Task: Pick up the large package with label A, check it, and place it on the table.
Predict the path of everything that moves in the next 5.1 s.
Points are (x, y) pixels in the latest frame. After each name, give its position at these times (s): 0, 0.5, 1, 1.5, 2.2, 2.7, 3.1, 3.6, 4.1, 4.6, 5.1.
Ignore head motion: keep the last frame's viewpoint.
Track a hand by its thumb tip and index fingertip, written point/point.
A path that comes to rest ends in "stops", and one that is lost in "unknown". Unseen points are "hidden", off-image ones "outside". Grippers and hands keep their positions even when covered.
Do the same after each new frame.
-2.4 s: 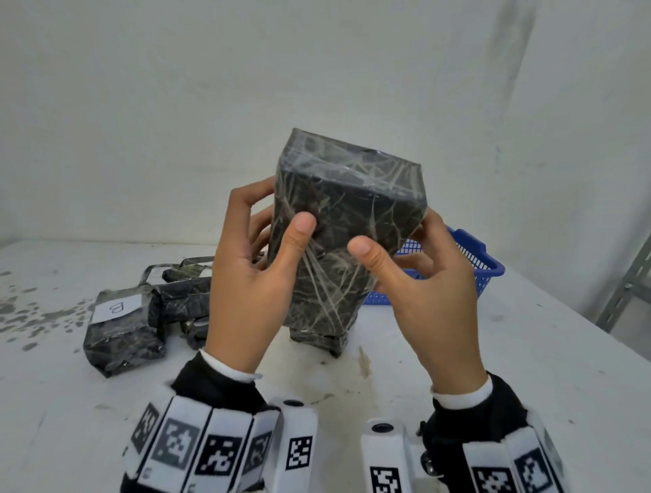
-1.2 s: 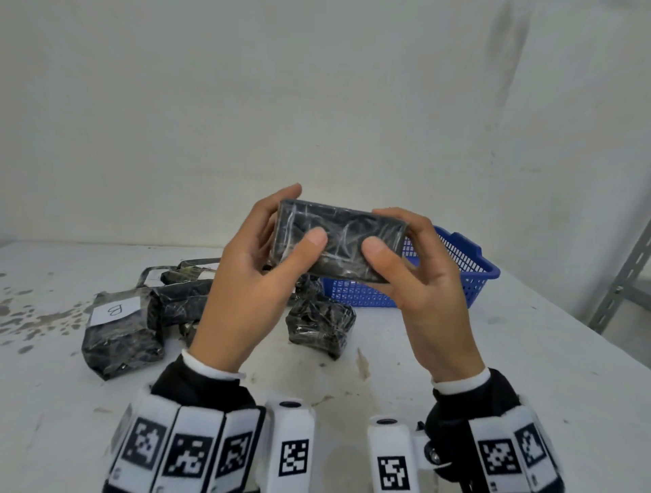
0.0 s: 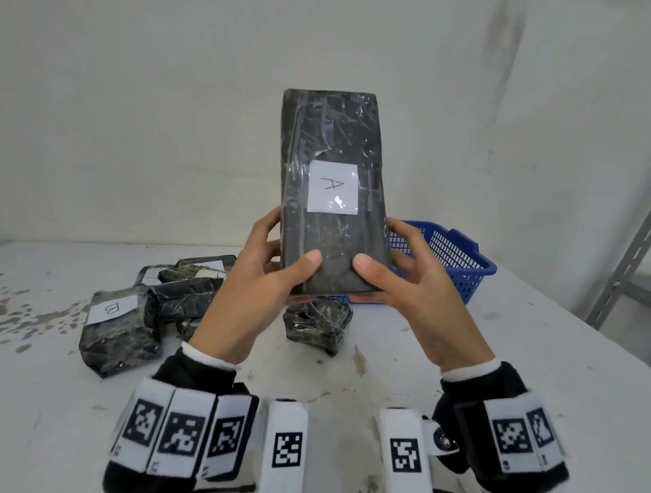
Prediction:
large black wrapped package labeled A: (334, 193) (332, 185) (329, 208) (334, 224) (342, 246) (343, 252) (347, 258) (337, 265) (345, 279) (316, 220) (350, 220)
left hand: (321, 248)/(295, 199) (307, 231)/(291, 209) (320, 238)/(284, 179) (313, 235)/(290, 200) (317, 234)/(300, 206) (316, 225)/(291, 170) (331, 231)/(300, 188) (310, 214)/(266, 174) (311, 221)/(286, 212) (210, 196)/(203, 214) (310, 239)/(268, 201)
right hand: (361, 262)/(373, 215) (365, 257)/(374, 231) (336, 264)/(378, 196) (367, 244)/(377, 222) (357, 250)/(387, 223) (364, 235)/(407, 182) (357, 233)/(394, 201) (355, 225)/(379, 204) (360, 209)/(370, 219) (370, 277)/(401, 211) (400, 246)/(424, 205)

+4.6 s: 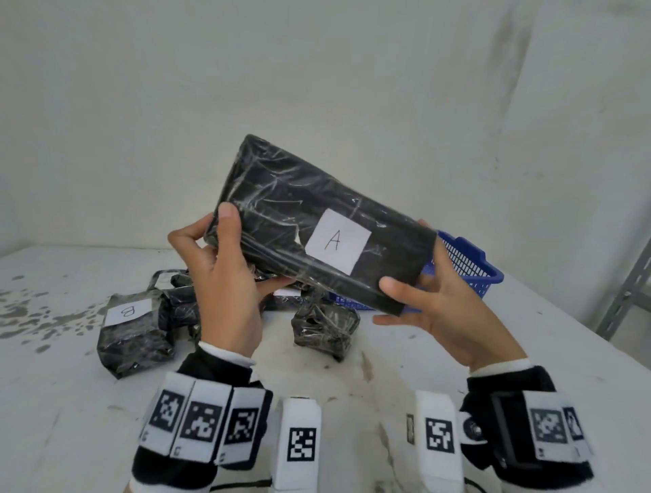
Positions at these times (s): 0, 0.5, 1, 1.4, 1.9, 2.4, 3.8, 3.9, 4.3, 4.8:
large black wrapped package labeled A: (325, 229) (363, 230) (360, 241) (358, 240) (360, 250) (393, 252) (472, 333) (473, 332) (466, 330) (464, 328)
left hand: (226, 205)/(219, 222) (319, 247)/(280, 210) (342, 264)/(262, 206) (317, 247)/(259, 209) (293, 232)/(256, 202) (311, 238)/(291, 230) (418, 339)/(382, 309) (415, 338)/(381, 308) (410, 329)/(379, 304) (400, 329)/(376, 304)
right hand: (377, 284)/(407, 220) (406, 254)/(431, 214) (382, 264)/(428, 213) (421, 242)/(429, 224) (416, 247)/(433, 225) (464, 238)/(464, 217) (505, 322)/(506, 332) (505, 320)/(506, 331) (501, 311)/(498, 324) (500, 310)/(498, 299)

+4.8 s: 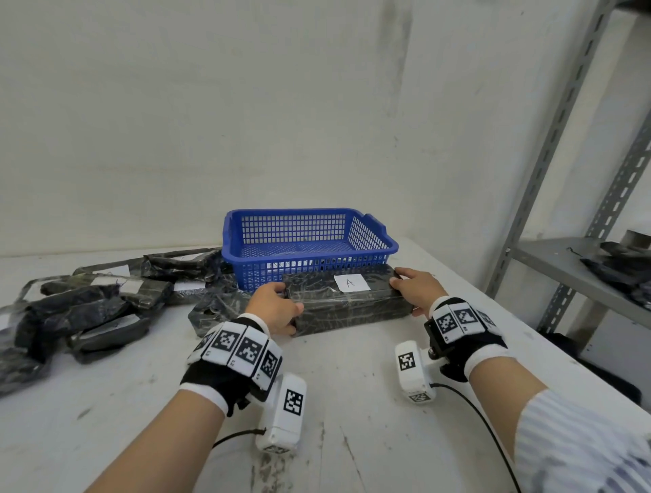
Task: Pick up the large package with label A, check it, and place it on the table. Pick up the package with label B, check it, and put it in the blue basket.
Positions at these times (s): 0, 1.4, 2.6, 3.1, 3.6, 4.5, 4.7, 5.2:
large black wrapped package labeled A: (347, 299) (326, 304) stops
small black wrapped package labeled B: (218, 312) (201, 301) (203, 244) (197, 248) (194, 256) (190, 251) (197, 247) (183, 256)
left hand: (301, 307)/(282, 286) (159, 279)/(165, 282) (196, 263)/(172, 208) (188, 249)/(171, 205) (184, 241)/(180, 220) (183, 238)/(176, 227) (190, 247)/(187, 226) (180, 242)/(184, 221)
right hand: (393, 277)/(394, 268) (212, 285)/(219, 288) (228, 258)/(251, 204) (220, 249)/(241, 207) (214, 238)/(228, 211) (215, 231)/(229, 211) (226, 238)/(232, 217) (196, 251)/(209, 228)

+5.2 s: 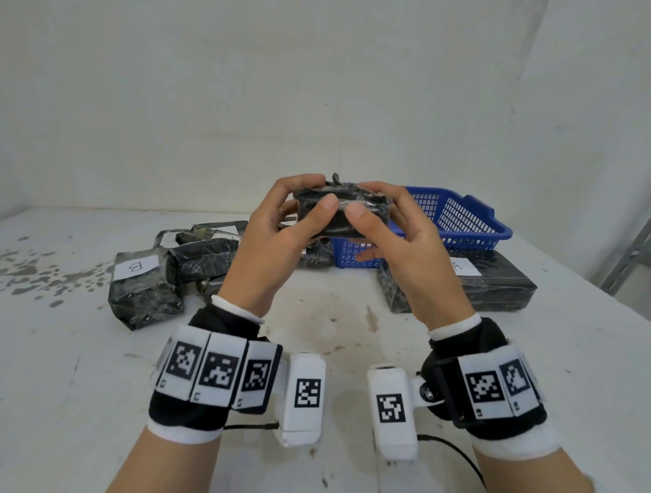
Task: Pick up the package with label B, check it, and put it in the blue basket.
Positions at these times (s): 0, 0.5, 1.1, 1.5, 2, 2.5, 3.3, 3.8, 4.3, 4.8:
small black wrapped package labeled B: (343, 210) (345, 209) (351, 199) (351, 207) (347, 216) (349, 207) (356, 204) (354, 210) (354, 213) (347, 220)
left hand: (342, 196)/(330, 178) (338, 191)/(320, 175) (335, 205)/(317, 160) (337, 201)/(321, 170) (335, 201)/(323, 179) (345, 189)/(326, 175) (342, 204)/(329, 174) (335, 197)/(329, 178) (347, 215)/(326, 181) (342, 204)/(323, 176)
right hand: (352, 207)/(355, 187) (356, 212)/(365, 174) (361, 212)/(387, 162) (367, 199)/(382, 163) (373, 186)/(375, 171) (368, 196)/(376, 161) (363, 202)/(368, 180) (375, 188)/(367, 179) (369, 215)/(386, 170) (362, 212)/(372, 171)

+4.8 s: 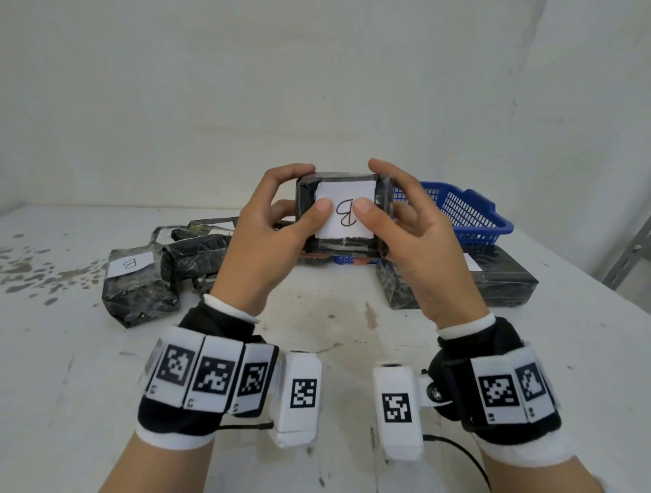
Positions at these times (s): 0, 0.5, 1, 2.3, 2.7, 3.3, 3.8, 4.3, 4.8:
small black wrapped package labeled B: (344, 215) (344, 221) (345, 201) (343, 205) (345, 215) (341, 215) (336, 212) (336, 215) (334, 209)
left hand: (338, 198)/(318, 169) (339, 189)/(321, 180) (326, 190)/(328, 187) (335, 206)/(316, 167) (332, 198)/(329, 171) (326, 183)/(327, 176) (316, 193)/(310, 188) (331, 196)/(318, 180) (316, 203)/(306, 171)
right hand: (359, 206)/(369, 163) (371, 193)/(367, 180) (375, 190)/(372, 172) (353, 211)/(370, 160) (364, 203)/(364, 176) (359, 199)/(380, 155) (359, 200)/(364, 184) (351, 209)/(367, 164) (353, 217)/(361, 178)

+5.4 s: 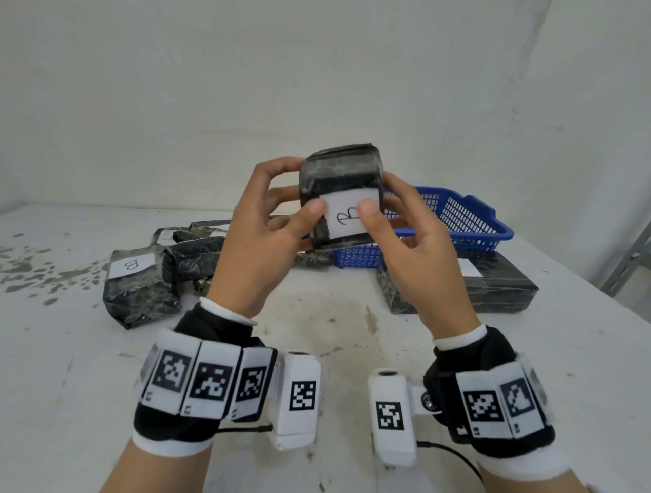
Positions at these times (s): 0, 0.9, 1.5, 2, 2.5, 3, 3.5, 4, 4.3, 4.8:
small black wrapped package labeled B: (342, 197) (343, 210) (332, 205) (344, 197) (349, 217) (350, 229) (350, 197) (347, 207) (345, 217) (346, 207)
left hand: (323, 201)/(310, 167) (326, 197)/(323, 183) (327, 192)/(310, 175) (327, 201)/(315, 170) (339, 199)/(322, 167) (343, 204)/(323, 188) (335, 220)/(323, 183) (345, 198)/(335, 179) (352, 206)/(340, 180) (340, 207)/(324, 176)
right hand: (367, 197)/(368, 169) (357, 205)/(358, 182) (360, 214)/(362, 207) (357, 210)/(382, 163) (357, 205)/(377, 158) (363, 200)/(377, 165) (364, 206)/(363, 173) (359, 217)/(354, 189) (364, 202)/(357, 192) (357, 218)/(381, 157)

